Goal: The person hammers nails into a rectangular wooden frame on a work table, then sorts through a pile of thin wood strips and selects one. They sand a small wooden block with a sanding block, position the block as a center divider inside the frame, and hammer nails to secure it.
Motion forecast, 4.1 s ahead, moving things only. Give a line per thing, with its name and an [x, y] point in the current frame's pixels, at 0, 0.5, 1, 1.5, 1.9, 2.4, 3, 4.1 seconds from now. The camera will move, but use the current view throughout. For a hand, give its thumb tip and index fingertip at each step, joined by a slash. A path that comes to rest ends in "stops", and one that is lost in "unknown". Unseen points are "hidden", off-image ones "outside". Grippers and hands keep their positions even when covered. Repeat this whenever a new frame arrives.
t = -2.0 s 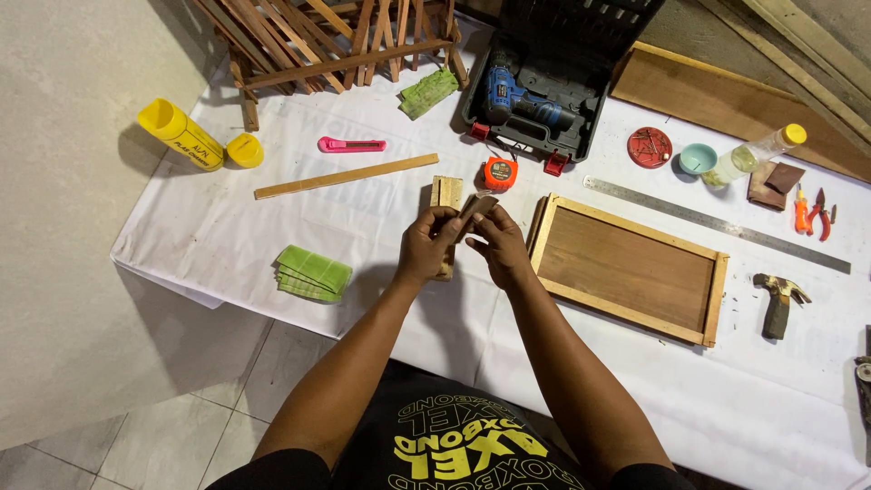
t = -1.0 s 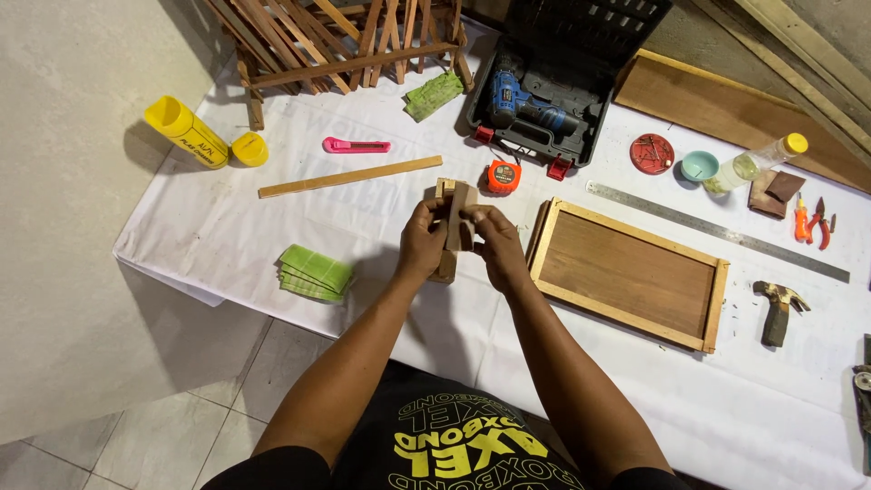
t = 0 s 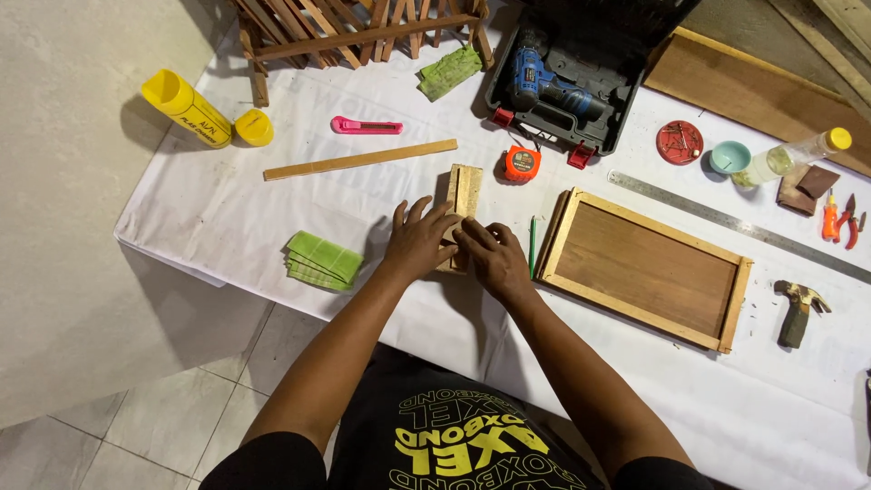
folded brown sandpaper: [457, 231] [460, 195] [462, 230] [459, 187] [459, 198] [468, 231] [465, 203] [461, 181]
left hand: [454, 252]/[455, 216] [464, 265]/[457, 191] [462, 260]/[453, 192] [465, 263]/[455, 191] [463, 262]/[442, 188] [466, 264]/[463, 219] [465, 235]/[460, 194] [462, 223]/[455, 178]
right hand: [468, 252]/[457, 229] [482, 218]/[465, 193] [474, 245]/[460, 222] [477, 213]/[464, 188] [477, 222]/[463, 197] [475, 257]/[470, 225] [478, 224]/[465, 197] [465, 209]/[464, 181]

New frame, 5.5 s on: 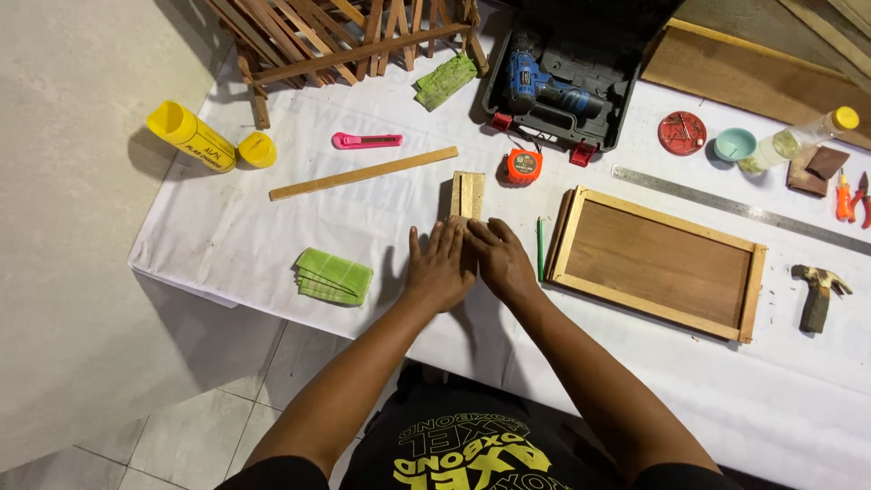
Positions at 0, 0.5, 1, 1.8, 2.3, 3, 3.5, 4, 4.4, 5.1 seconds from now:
folded brown sandpaper: [464, 229] [459, 255] [462, 184] [459, 219] [458, 200] [456, 213] [451, 194] [448, 257] [445, 182] [451, 250]
left hand: [468, 268]/[456, 226] [467, 298]/[455, 253] [472, 224]/[457, 180] [469, 271]/[451, 215] [475, 277]/[453, 196] [478, 292]/[451, 212] [475, 266]/[448, 191] [473, 322]/[440, 257] [463, 250]/[440, 184] [477, 325]/[449, 253]
right hand: [481, 252]/[466, 228] [482, 279]/[464, 257] [473, 208]/[463, 183] [460, 249]/[463, 216] [461, 229]/[461, 199] [462, 246]/[460, 214] [458, 226]/[455, 195] [452, 292]/[451, 258] [456, 214]/[450, 182] [462, 290]/[457, 254]

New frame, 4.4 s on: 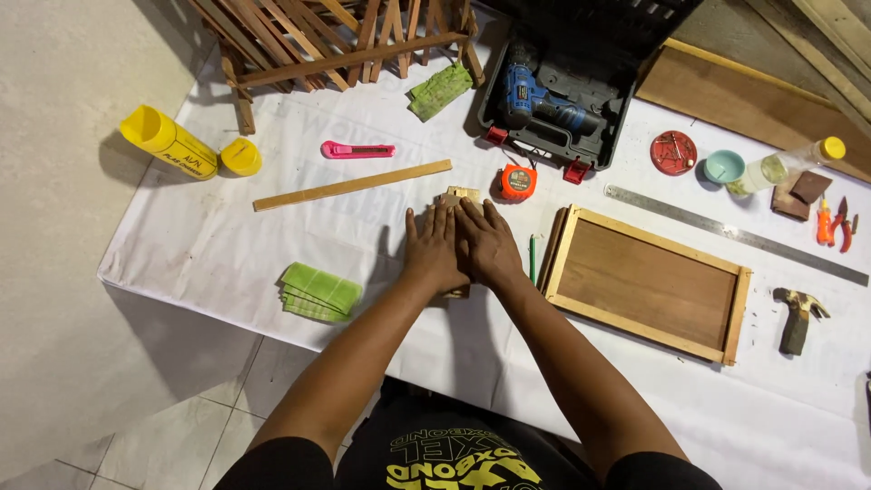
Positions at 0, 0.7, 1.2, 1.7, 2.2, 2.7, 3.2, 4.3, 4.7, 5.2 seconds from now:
folded brown sandpaper: [453, 207] [458, 279] [466, 204] [460, 259] [492, 290] hidden hidden [534, 295] [521, 281] [521, 267]
short pale wood piece: [459, 242] [459, 242] [459, 242] [459, 242] [459, 242] [481, 245] stops
left hand: [470, 277]/[448, 207] [483, 357]/[455, 281] [480, 274]/[460, 205] [480, 336]/[455, 260] [499, 354]/[492, 291] [490, 268]/[486, 251] [482, 255]/[478, 238] [530, 310]/[546, 262] [510, 255]/[514, 248] [500, 255]/[502, 234]
right hand: [464, 241]/[459, 207] [469, 321]/[465, 283] [473, 236]/[469, 204] [465, 298]/[463, 261] [511, 325]/[503, 297] [502, 289]/[501, 264] [489, 275]/[492, 250] [547, 286]/[545, 282] [539, 288]/[535, 267] [540, 270]/[544, 245]

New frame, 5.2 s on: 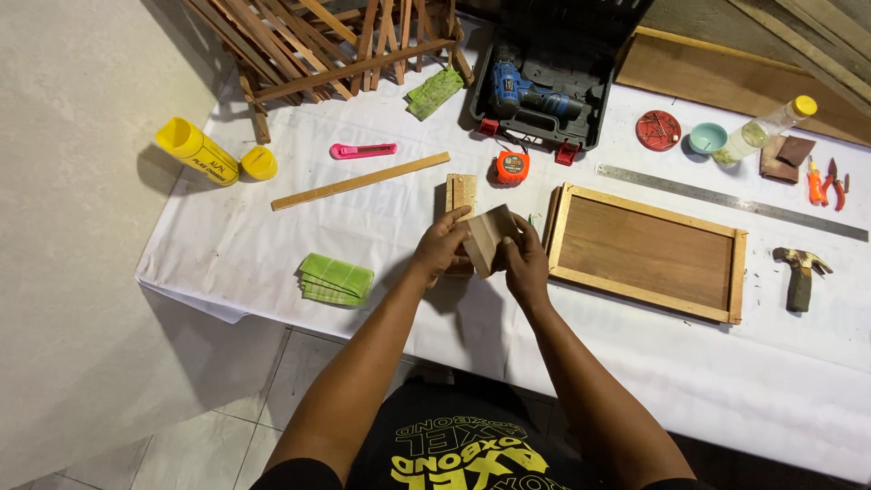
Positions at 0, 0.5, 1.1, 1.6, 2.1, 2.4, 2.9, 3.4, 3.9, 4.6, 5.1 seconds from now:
folded brown sandpaper: [489, 238] [489, 229] [483, 235] [473, 228] [484, 245] [475, 231] [469, 233] [445, 223] [440, 233] [440, 200] [437, 206]
left hand: [468, 228]/[471, 211] [469, 222]/[461, 198] [485, 222]/[476, 200] [466, 215]/[466, 197] [482, 229]/[477, 214] [470, 223]/[465, 207] [457, 243]/[462, 235] [440, 228]/[439, 220] [446, 260]/[433, 211] [451, 261]/[412, 216] [448, 259]/[408, 214]
right hand: [505, 239]/[508, 217] [506, 232]/[506, 223] [498, 231]/[484, 228] [476, 238]/[478, 223] [498, 229]/[483, 225] [489, 229]/[477, 222] [479, 239]/[483, 231] [455, 251]/[445, 218] [453, 257]/[439, 230] [450, 224]/[438, 196] [447, 230]/[436, 203]

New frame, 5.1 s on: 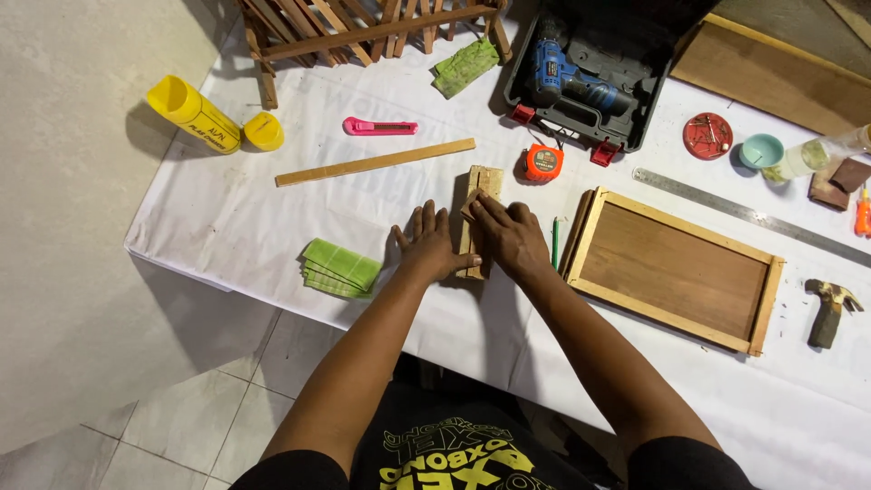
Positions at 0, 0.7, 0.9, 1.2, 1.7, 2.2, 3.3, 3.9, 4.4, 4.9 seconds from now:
folded brown sandpaper: [475, 207] [475, 232] [473, 195] [470, 178] [468, 217] [468, 214] [469, 228] [470, 206] [471, 179] [472, 231]
right hand: [483, 234]/[474, 203] [487, 265]/[475, 231] [475, 217]/[471, 189] [485, 204]/[467, 174] [475, 255]/[468, 213] [470, 262]/[467, 213] [487, 257]/[470, 224] [476, 241]/[472, 203] [484, 206]/[471, 176] [490, 265]/[472, 231]

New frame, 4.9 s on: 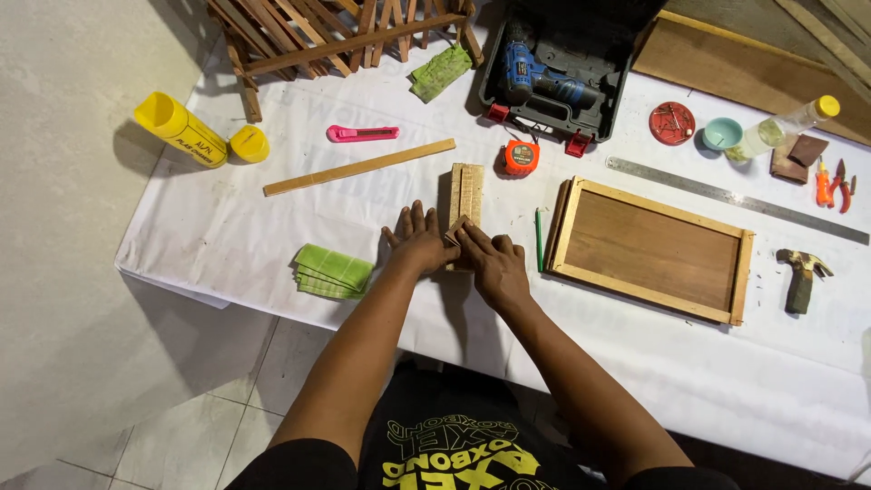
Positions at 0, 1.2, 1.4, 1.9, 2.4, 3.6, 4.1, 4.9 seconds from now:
folded brown sandpaper: [460, 231] [460, 185] [461, 176] [463, 215] [497, 192] [474, 206] [470, 212] [460, 190]
left hand: [460, 255]/[429, 208] [471, 254]/[431, 206] [470, 252]/[430, 206] [470, 253]/[431, 205] [451, 240]/[468, 203] [476, 218]/[461, 199] [462, 246]/[443, 196] [460, 242]/[428, 202]
right hand: [479, 263]/[460, 231] [467, 205]/[462, 180] [478, 198]/[461, 171] [476, 237]/[464, 211] [514, 223]/[498, 182] [496, 229]/[484, 200] [491, 241]/[471, 212] [470, 222]/[462, 191]

